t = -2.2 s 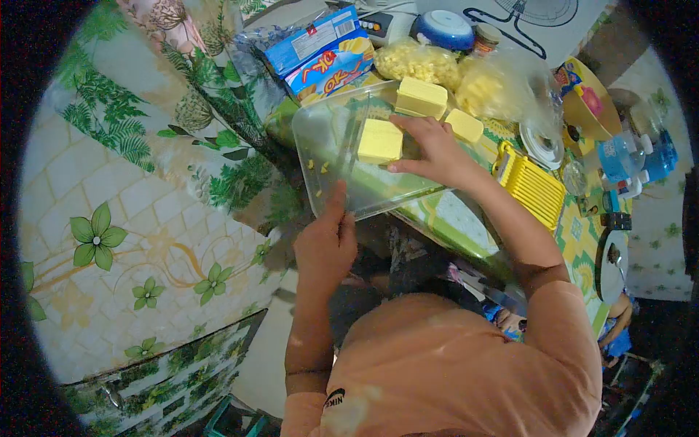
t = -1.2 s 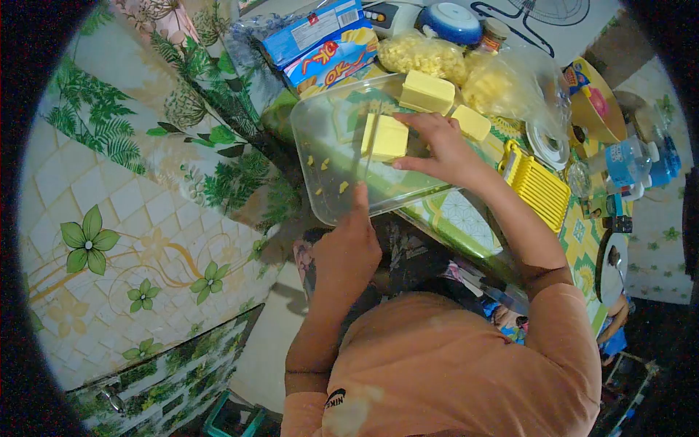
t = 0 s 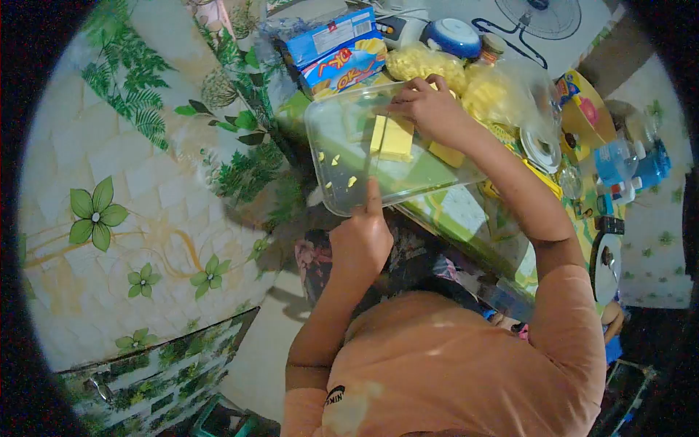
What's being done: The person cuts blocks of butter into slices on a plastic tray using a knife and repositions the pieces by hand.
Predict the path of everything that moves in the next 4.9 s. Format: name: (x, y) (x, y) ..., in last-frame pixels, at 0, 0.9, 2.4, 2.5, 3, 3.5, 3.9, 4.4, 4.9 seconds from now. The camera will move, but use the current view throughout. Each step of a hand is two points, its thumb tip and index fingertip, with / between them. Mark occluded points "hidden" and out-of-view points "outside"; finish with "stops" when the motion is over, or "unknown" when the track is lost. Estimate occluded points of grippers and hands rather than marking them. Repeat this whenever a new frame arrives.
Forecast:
kitchen knife: (378, 156) (376, 159) (367, 134) (366, 135) (364, 137) (361, 137) (362, 139) (358, 142) (351, 149)
yellow butter block: (393, 139) (393, 139) (390, 118) (390, 119) (389, 119) (379, 117) (382, 118) (389, 127) (390, 130)
left hand: (375, 221)/(366, 178) (373, 223)/(367, 181) (352, 180)/(359, 148) (351, 179)/(359, 148) (349, 181)/(357, 148) (349, 181)/(355, 148) (351, 182)/(354, 148) (348, 185)/(347, 155) (347, 196)/(339, 165)
right hand: (415, 116)/(390, 108) (408, 122)/(390, 114) (388, 99)/(398, 96) (387, 100)/(396, 96) (382, 98)/(390, 90) (372, 131)/(376, 77) (387, 140)/(380, 79) (393, 147)/(383, 88) (365, 158)/(357, 116)

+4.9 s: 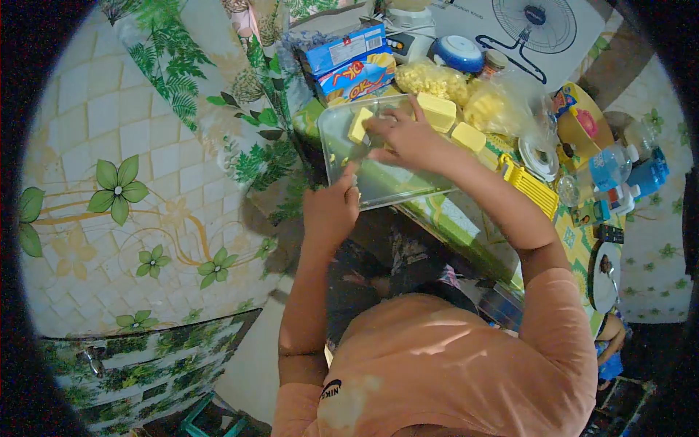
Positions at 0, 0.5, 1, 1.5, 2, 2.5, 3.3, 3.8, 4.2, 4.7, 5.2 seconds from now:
kitchen knife: (359, 151) (345, 150) (374, 148) (385, 148) (386, 153) (388, 158) stops
yellow butter slice: (359, 125) (361, 140) stops
left hand: (354, 193)/(348, 164) (342, 196)/(339, 168) (370, 204)/(366, 173) (377, 205)/(375, 172) (378, 214)/(377, 175) (382, 220)/(380, 178) stops
right hand: (372, 159)/(366, 122) (378, 151)/(359, 115) (405, 162)/(405, 112) (403, 158)/(409, 109) (401, 156)/(410, 112) (402, 158)/(408, 114) (401, 159)/(407, 117) unknown

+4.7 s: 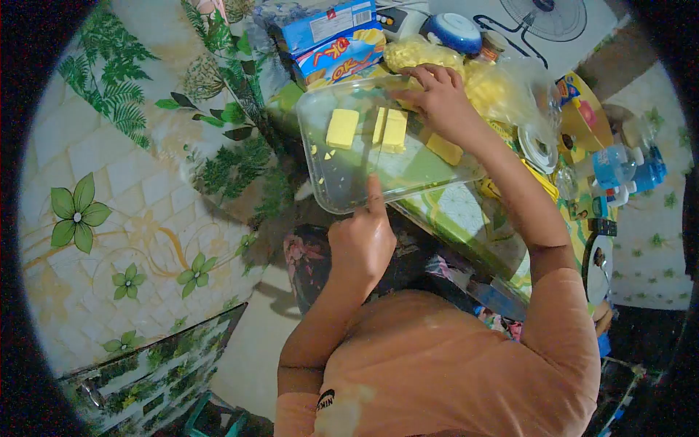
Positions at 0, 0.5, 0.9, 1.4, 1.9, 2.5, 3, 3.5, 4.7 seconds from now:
kitchen knife: (379, 153) (378, 155) (378, 155) (377, 156) (376, 160) (372, 160) (366, 157) (359, 148) (300, 121)
yellow butter block: (394, 129) (394, 129) (394, 129) (394, 129) (394, 129) (391, 131) (392, 130) (395, 136) (395, 146)
yellow butter slice: (378, 126) (378, 126) (378, 126) (378, 126) (378, 126) (378, 126) (374, 127) (356, 118) (347, 99)
left hand: (374, 220)/(366, 177) (375, 220)/(367, 177) (375, 221)/(367, 179) (374, 219)/(367, 179) (374, 221)/(366, 179) (368, 223)/(362, 180) (356, 207)/(351, 176) (348, 202)/(343, 171) (316, 187)/(298, 156)
right hand: (420, 105)/(394, 91) (416, 101)/(394, 94) (411, 102)/(393, 98) (408, 102)/(392, 102) (413, 108)/(392, 109) (390, 130)/(383, 89) (387, 154)/(394, 95) (389, 156)/(396, 97) (352, 124)/(354, 68)

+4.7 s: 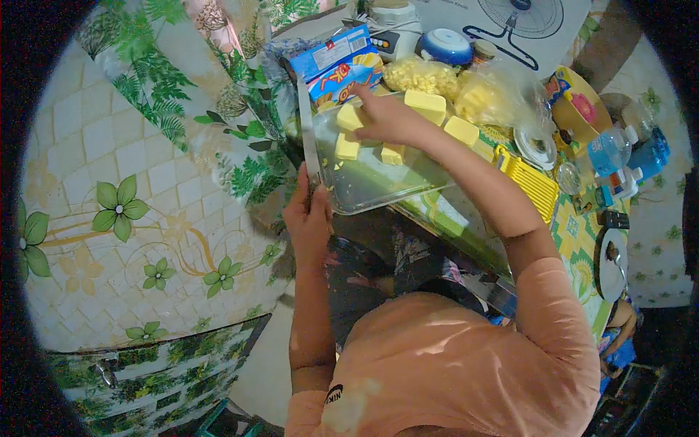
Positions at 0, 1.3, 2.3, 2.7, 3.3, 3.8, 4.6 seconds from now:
kitchen knife: (308, 137) (380, 160) (385, 164) (385, 167) (387, 169) (387, 169) (381, 172)
yellow butter block: (392, 154) (395, 141) stops
left hand: (323, 189)/(308, 165) (374, 216)/(370, 182) (378, 228)/(374, 183) (380, 228)/(374, 185) stops
right hand: (353, 138)/(352, 90) (396, 160)/(402, 129) (397, 161)/(401, 128) (398, 161)/(403, 128) (422, 141)/(398, 122) stops

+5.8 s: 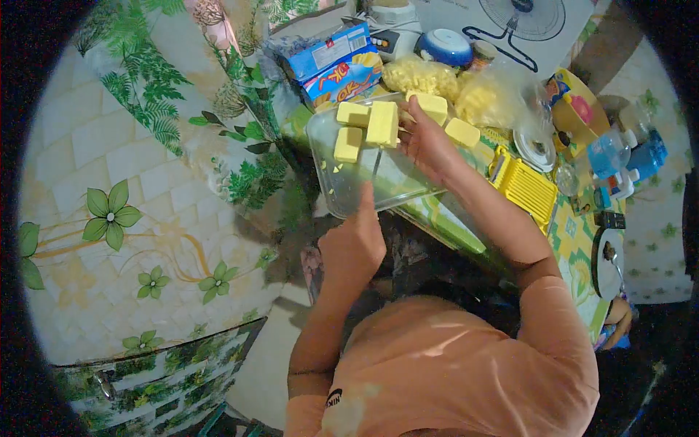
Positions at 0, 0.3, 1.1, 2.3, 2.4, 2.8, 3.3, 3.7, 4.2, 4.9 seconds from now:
kitchen knife: (374, 164) (380, 168) (384, 164) (363, 162) (364, 159) (369, 156) (356, 150) (336, 155) (328, 169) (352, 182)
yellow butter block: (386, 125) (394, 131) (398, 137) (387, 141) (379, 145) stops
yellow butter slice: (376, 122) (383, 128) (387, 136) (353, 131) (354, 127) (369, 118) (371, 109) (371, 121) (361, 133) (361, 133)
left hand: (372, 219)/(366, 181) (376, 224)/(368, 187) (380, 219)/(378, 184) (364, 213)/(354, 187) (362, 214)/(355, 186) (359, 222)/(357, 190) (362, 212)/(344, 182) (347, 211)/(327, 183) (341, 224)/(321, 196) (347, 253)/(336, 220)
right hand: (413, 97)/(390, 105) (420, 96)/(376, 116) (396, 115)/(384, 122) (390, 144)/(409, 108) (387, 135)/(406, 99) (383, 111)/(362, 105) (373, 111)/(362, 105) (373, 139)/(380, 88) (384, 125)/(387, 91) (434, 149)/(428, 123)

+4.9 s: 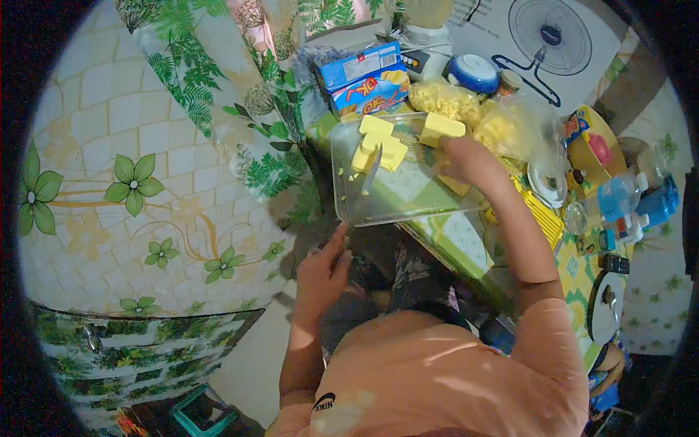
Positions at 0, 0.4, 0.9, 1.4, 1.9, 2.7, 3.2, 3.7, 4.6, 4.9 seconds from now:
kitchen knife: (364, 191) (342, 203) (329, 211) (331, 203) (349, 196) (315, 203) (316, 203) (337, 200) (397, 191) (409, 186)
yellow butter slice: (453, 182) (445, 173) (415, 154) (372, 138) (380, 138) stops
yellow butter slice: (478, 159) (478, 159) (478, 159) (478, 159) (471, 156) (357, 141) (348, 136) stops
yellow butter block: (441, 129) (441, 129) (441, 129) (441, 129) (441, 129) (441, 129) (436, 142) (430, 155) (431, 168) (436, 164)
left hand: (348, 257)/(343, 225) (336, 257)/(329, 226) (326, 256)/(317, 226) (327, 259)/(317, 230) (339, 256)/(330, 227) (321, 257)/(305, 227) (322, 258)/(308, 230) (339, 256)/(327, 229) (384, 245)/(382, 213) (395, 241)/(395, 207)
right hand: (447, 172)/(444, 145) (447, 181)/(445, 165) (417, 165)/(417, 146) (374, 150)/(373, 118) (465, 162)/(473, 135) (367, 158)/(364, 120) (403, 131)/(407, 98) (441, 169)/(435, 137) (432, 193)/(443, 135) (434, 195)/(446, 137)

